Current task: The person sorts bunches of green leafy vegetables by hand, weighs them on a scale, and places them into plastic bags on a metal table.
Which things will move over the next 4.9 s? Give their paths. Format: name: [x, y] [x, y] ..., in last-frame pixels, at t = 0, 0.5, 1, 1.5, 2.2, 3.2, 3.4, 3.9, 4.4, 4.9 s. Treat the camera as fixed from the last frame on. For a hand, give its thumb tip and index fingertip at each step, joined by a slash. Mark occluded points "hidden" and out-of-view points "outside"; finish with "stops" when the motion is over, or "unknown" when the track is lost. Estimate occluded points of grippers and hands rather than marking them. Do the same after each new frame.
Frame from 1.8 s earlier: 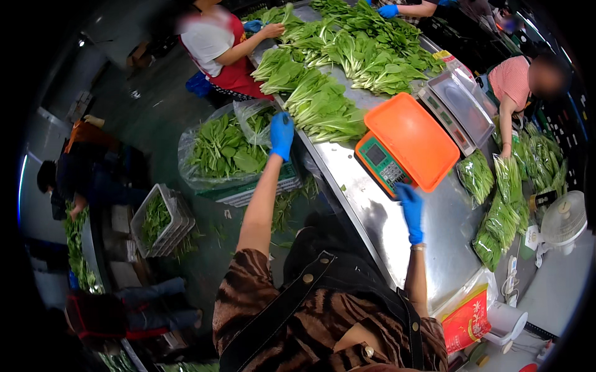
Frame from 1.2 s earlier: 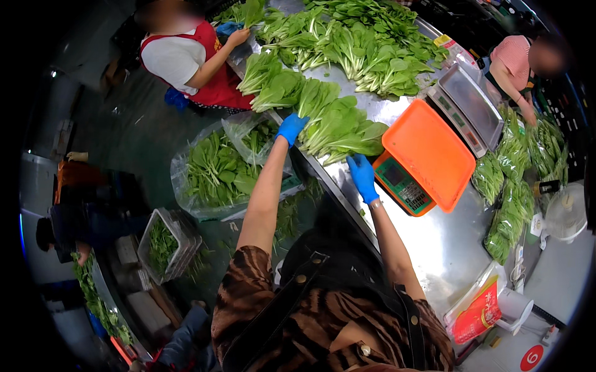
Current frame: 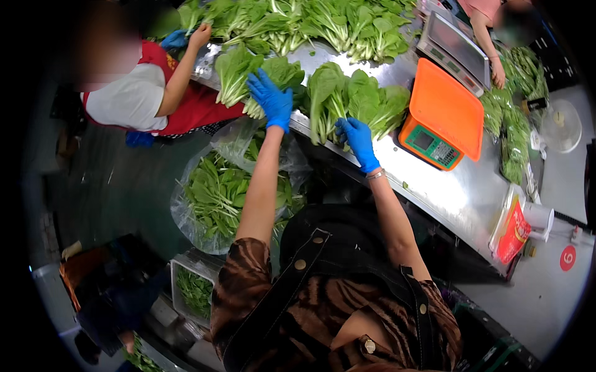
bunch of bok choy: [326, 98] [299, 109] [294, 99] [293, 105] [276, 106] [283, 107] [294, 106] [291, 106] [305, 105] [290, 103]
left hand: [289, 88]/[260, 70] [309, 121]/[313, 116] [307, 115]/[305, 109] [310, 123]/[316, 116] [298, 124]/[298, 117] [309, 130]/[313, 124] [320, 127]/[323, 123] [312, 124]/[319, 128] [320, 132]/[323, 138] [311, 126]/[319, 124]
right hand: [341, 122]/[340, 127] [325, 132]/[332, 129] [336, 125]/[343, 128] [322, 133]/[327, 128] [342, 122]/[338, 127] [353, 120]/[349, 123] [348, 122]/[350, 120] [328, 119]/[332, 121] [325, 122]/[330, 124] [322, 131]/[327, 131]

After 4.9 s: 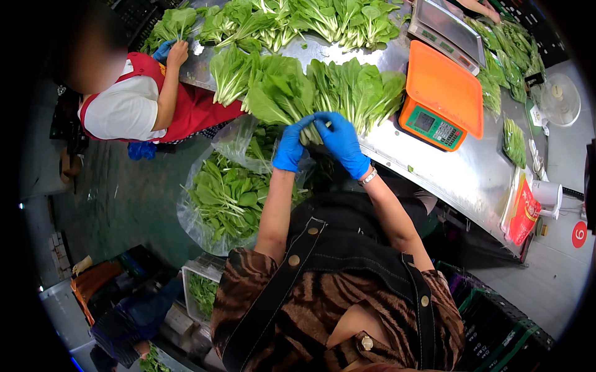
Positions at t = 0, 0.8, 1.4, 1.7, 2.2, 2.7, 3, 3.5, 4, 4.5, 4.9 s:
bunch of bok choy: [284, 98] [272, 91] [274, 93] [275, 91] [270, 91] [293, 88] [293, 82] [455, 55] [448, 77] stops
left hand: [308, 118]/[315, 115] [297, 102]/[297, 95] [299, 104]/[302, 102] [298, 106]/[302, 111] [286, 107]/[289, 105] [316, 115]/[316, 108] [322, 112]/[324, 101] [442, 88]/[441, 92] [421, 79]/[409, 79] [325, 102]/[318, 104] [351, 110]/[333, 106]
right hand: [319, 122]/[324, 121] [325, 113]/[332, 104] [339, 109]/[343, 102] [307, 114]/[330, 104] [348, 93]/[337, 96] [333, 114]/[336, 91] [328, 120]/[341, 93] [455, 92]/[467, 88] [450, 106]/[462, 103] [376, 124]/[380, 125] [357, 123]/[365, 122]

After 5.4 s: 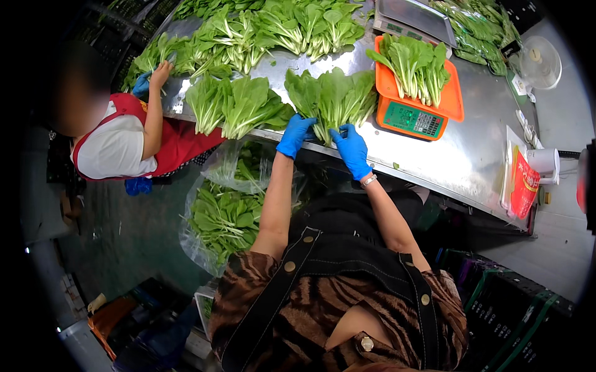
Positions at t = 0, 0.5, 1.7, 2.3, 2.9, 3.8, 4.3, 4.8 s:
bunch of bok choy: [317, 100] [302, 104] [299, 102] [276, 101] [262, 106] [272, 111] [278, 106] [273, 109]
left hand: [316, 118]/[317, 113] [310, 125]/[314, 119] [314, 122]/[315, 120] [294, 117]/[299, 115] [291, 122]/[292, 116] [298, 126]/[302, 124] stops
right hand: [333, 131]/[342, 130] [316, 131]/[320, 123] [318, 134]/[324, 130] [327, 121]/[323, 124] [326, 124]/[327, 125] [331, 120]/[326, 124] [327, 126]/[337, 126] [320, 123]/[329, 118]

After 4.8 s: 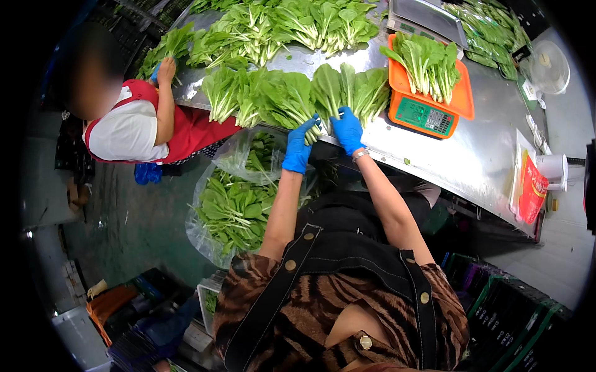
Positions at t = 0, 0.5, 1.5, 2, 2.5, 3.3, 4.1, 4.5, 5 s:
bunch of bok choy: [289, 100] [292, 100] [304, 97] [322, 90] [369, 74] [462, 68] [456, 75] stops
left hand: [312, 120]/[316, 117] [317, 117]/[319, 116] [318, 118]/[323, 115] [343, 127]/[338, 116] [373, 115]/[373, 103] [464, 86]/[461, 93] [355, 99]/[354, 107] [327, 120]/[324, 120] [411, 101]/[410, 101]
right hand: [334, 118]/[342, 113] [325, 127]/[336, 120] [342, 116]/[348, 109] [350, 128]/[353, 114] [374, 118]/[383, 114] [464, 97]/[461, 103] [461, 104]/[465, 106] [436, 97]/[440, 99] [449, 95]/[447, 96]

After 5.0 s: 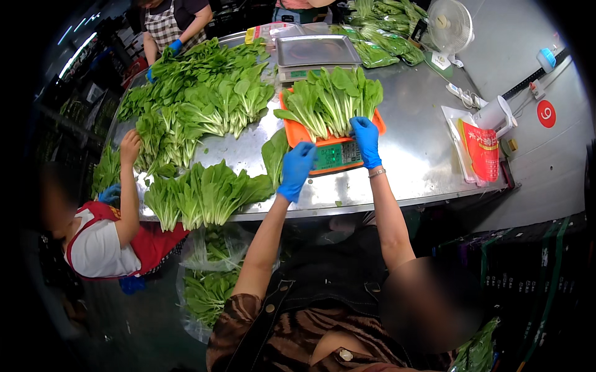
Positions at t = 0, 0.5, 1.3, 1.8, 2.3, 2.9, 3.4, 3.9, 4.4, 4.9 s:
bunch of bok choy: [348, 98] [353, 97] [342, 97] [340, 97] [342, 98] [333, 103] [336, 100] [339, 101] [340, 99] [335, 103]
single green leaf: hidden hidden hidden hidden [364, 115] [181, 277] hidden hidden hidden hidden
single green leaf: hidden hidden hidden hidden hidden hidden hidden hidden [318, 108] [176, 249]
left hand: [315, 148]/[315, 148] [329, 96]/[322, 98] [308, 99]/[309, 99] [323, 118]/[314, 114] [328, 115]/[322, 113] [311, 130]/[304, 126] [308, 130]/[301, 123] [306, 126]/[300, 122] [309, 126]/[304, 126] [306, 126]/[288, 124]
right hand: [351, 120]/[352, 122] [355, 122]/[351, 123] [331, 125]/[336, 121] [331, 117]/[331, 121] [341, 132]/[338, 133] [275, 130]/[278, 127] [314, 119]/[317, 119] [314, 129]/[317, 127] [318, 129]/[319, 130] [231, 204]/[232, 195]

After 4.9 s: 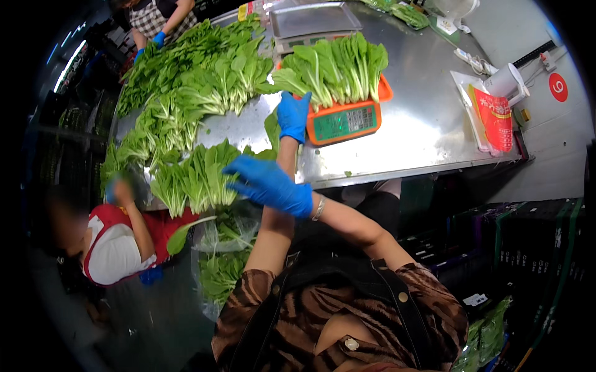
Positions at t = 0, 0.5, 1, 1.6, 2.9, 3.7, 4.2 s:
small bunch of bok choy: [273, 128] [273, 128] [273, 128] [276, 134] [249, 162] [245, 166] [230, 154]
left hand: [310, 95]/[291, 95] [268, 168]/[268, 170] [265, 154]/[259, 152] [283, 154]/[281, 157] [268, 178]/[273, 172] [274, 181]/[275, 176] [261, 174]/[260, 164]
right hand: [234, 183]/[234, 174] [343, 166]/[341, 166] [296, 155]/[307, 156] [284, 153]/[292, 151] [284, 170]/[285, 164] [281, 178]/[281, 175] [284, 162]/[288, 154]

